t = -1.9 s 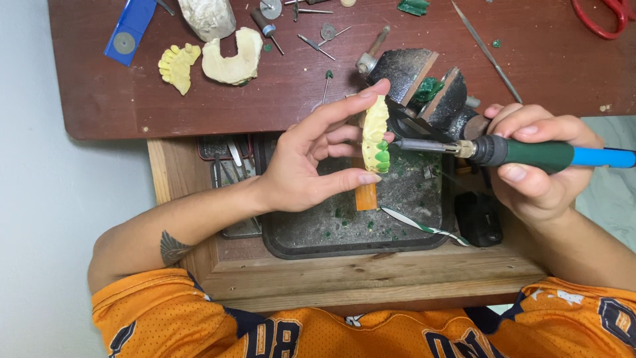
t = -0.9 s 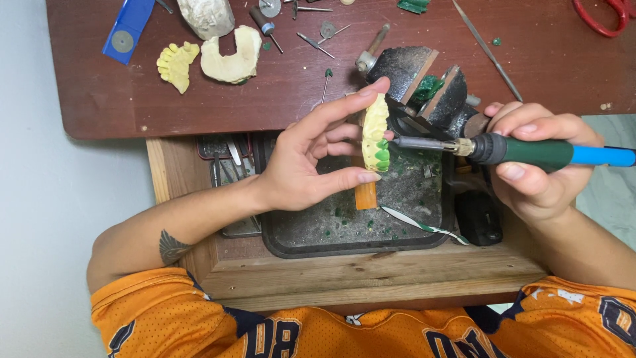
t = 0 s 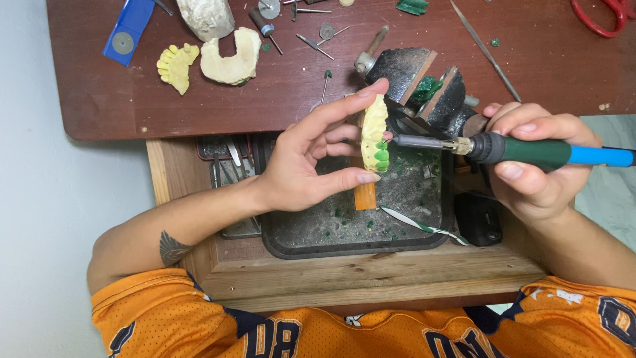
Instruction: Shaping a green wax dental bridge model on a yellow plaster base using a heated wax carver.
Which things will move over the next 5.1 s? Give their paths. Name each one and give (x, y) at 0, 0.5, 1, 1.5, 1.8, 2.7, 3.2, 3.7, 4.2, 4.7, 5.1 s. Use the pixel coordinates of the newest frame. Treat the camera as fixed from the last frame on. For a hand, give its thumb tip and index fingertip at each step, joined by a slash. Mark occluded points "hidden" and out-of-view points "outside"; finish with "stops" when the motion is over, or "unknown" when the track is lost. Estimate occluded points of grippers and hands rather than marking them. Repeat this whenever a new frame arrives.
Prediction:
yellow dental model with green wax teeth: (375, 134) (375, 135) (375, 135) (374, 134) (372, 132) (350, 143) (359, 137) (365, 142) stops
soldering iron with green and blue handle: (514, 150) (514, 150) (514, 151) (519, 146) (531, 137) (553, 122) (547, 118) (544, 120) (543, 118) (549, 131) (523, 153)
left hand: (366, 184)/(370, 99) (367, 185)/(369, 99) (365, 185)/(369, 99) (366, 185)/(369, 98) (366, 183)/(364, 92) (358, 178)/(328, 116) (356, 157)/(354, 118) (355, 158)/(362, 122) (357, 164)/(366, 132) stops
right hand: (502, 172)/(523, 138) (501, 172)/(523, 138) (503, 172)/(526, 138) (510, 165)/(530, 131) (536, 154)/(547, 118) (556, 134)/(573, 107) (551, 129)/(570, 102) (549, 131)/(568, 105) (547, 130)/(569, 104) (550, 143)/(568, 116) (514, 169)/(535, 139)

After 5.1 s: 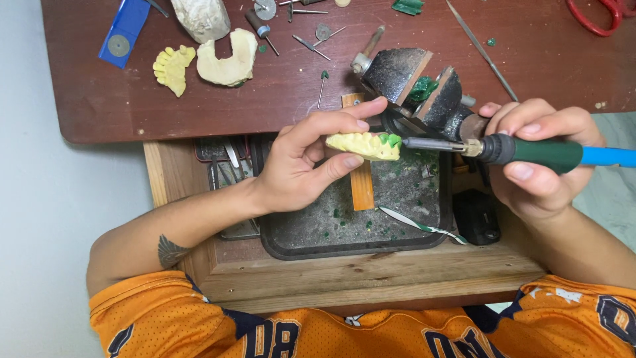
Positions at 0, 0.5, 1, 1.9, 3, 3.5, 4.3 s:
soldering iron with green and blue handle: (521, 151) (518, 150) (518, 147) (519, 146) (546, 117) stops
right hand: (512, 167)/(533, 137) (509, 167)/(530, 136) (508, 165)/(529, 134) (507, 164)/(529, 133) (553, 127)/(570, 102) stops

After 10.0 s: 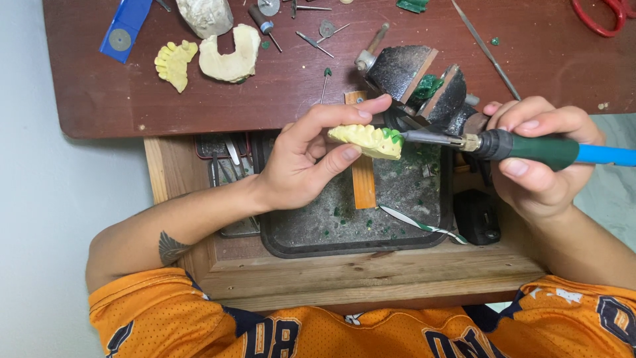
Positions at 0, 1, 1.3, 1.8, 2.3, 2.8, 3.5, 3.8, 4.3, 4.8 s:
yellow dental model with green wax teeth: (366, 140) (366, 141) (366, 142) (362, 146) (360, 154) (364, 136) (366, 144) stops
soldering iron with green and blue handle: (519, 146) (517, 148) (520, 147) (538, 133) (557, 126) (553, 120) (549, 117) (551, 119) (551, 118) (528, 152)
left hand: (357, 155)/(363, 121) (356, 156)/(364, 122) (357, 157)/(363, 123) (352, 160)/(356, 126) (351, 171)/(350, 143) (353, 149)/(360, 113) (351, 154)/(363, 123) stops
right hand: (507, 167)/(530, 134) (504, 167)/(527, 135) (507, 166)/(531, 135) (539, 153)/(553, 114) (562, 141)/(575, 110) (558, 130)/(573, 105) (555, 128)/(573, 104) (556, 130)/(574, 105) (557, 129)/(573, 105) (523, 166)/(543, 136)

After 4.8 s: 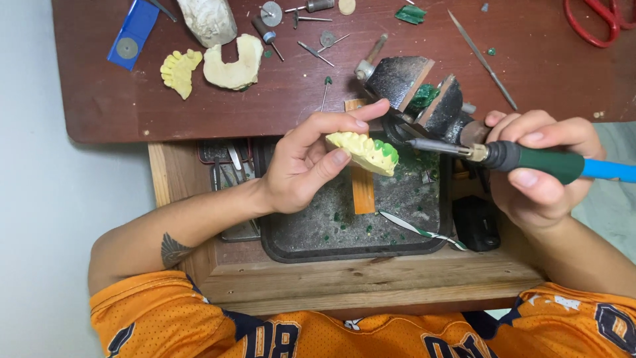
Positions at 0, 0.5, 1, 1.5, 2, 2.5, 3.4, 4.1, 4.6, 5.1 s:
yellow dental model with green wax teeth: (364, 152) (361, 152) (361, 151) (363, 151) (362, 151) (363, 151) (361, 147) (358, 138) (357, 158) (375, 159)
soldering iron with green and blue handle: (523, 159) (510, 165) (510, 164) (511, 162) (509, 163) (511, 163) (551, 132) (539, 126) stops
left hand: (349, 157)/(360, 132) (348, 158)/(357, 130) (349, 159)/(359, 131) (349, 159)/(359, 131) (348, 159)/(360, 131) (350, 158)/(360, 131) (341, 144)/(353, 114) (359, 179)/(349, 112) (352, 187)/(358, 124) (365, 186)/(377, 127)
right hand: (518, 172)/(537, 143) (497, 181)/(518, 152) (497, 182)/(517, 154) (499, 181)/(520, 151) (497, 181)/(519, 150) (501, 181)/(519, 151) (555, 147)/(566, 119) (546, 138)/(561, 113) (545, 138)/(560, 114) (540, 137)/(561, 114)

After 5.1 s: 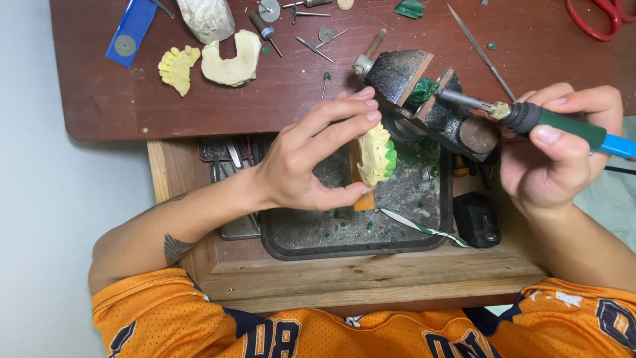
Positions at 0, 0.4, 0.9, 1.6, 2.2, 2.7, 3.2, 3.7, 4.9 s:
soldering iron with green and blue handle: (542, 120) (543, 122) (518, 162) (511, 163) (510, 162) (511, 162) (512, 161) (511, 161) (550, 123)
right hand: (544, 132)/(566, 108) (548, 132)/(568, 107) (509, 175)/(531, 150) (498, 177)/(522, 151) (498, 178)/(521, 150) (498, 178)/(523, 150) (503, 176)/(525, 148) (504, 175)/(525, 147) (554, 135)/(575, 107)

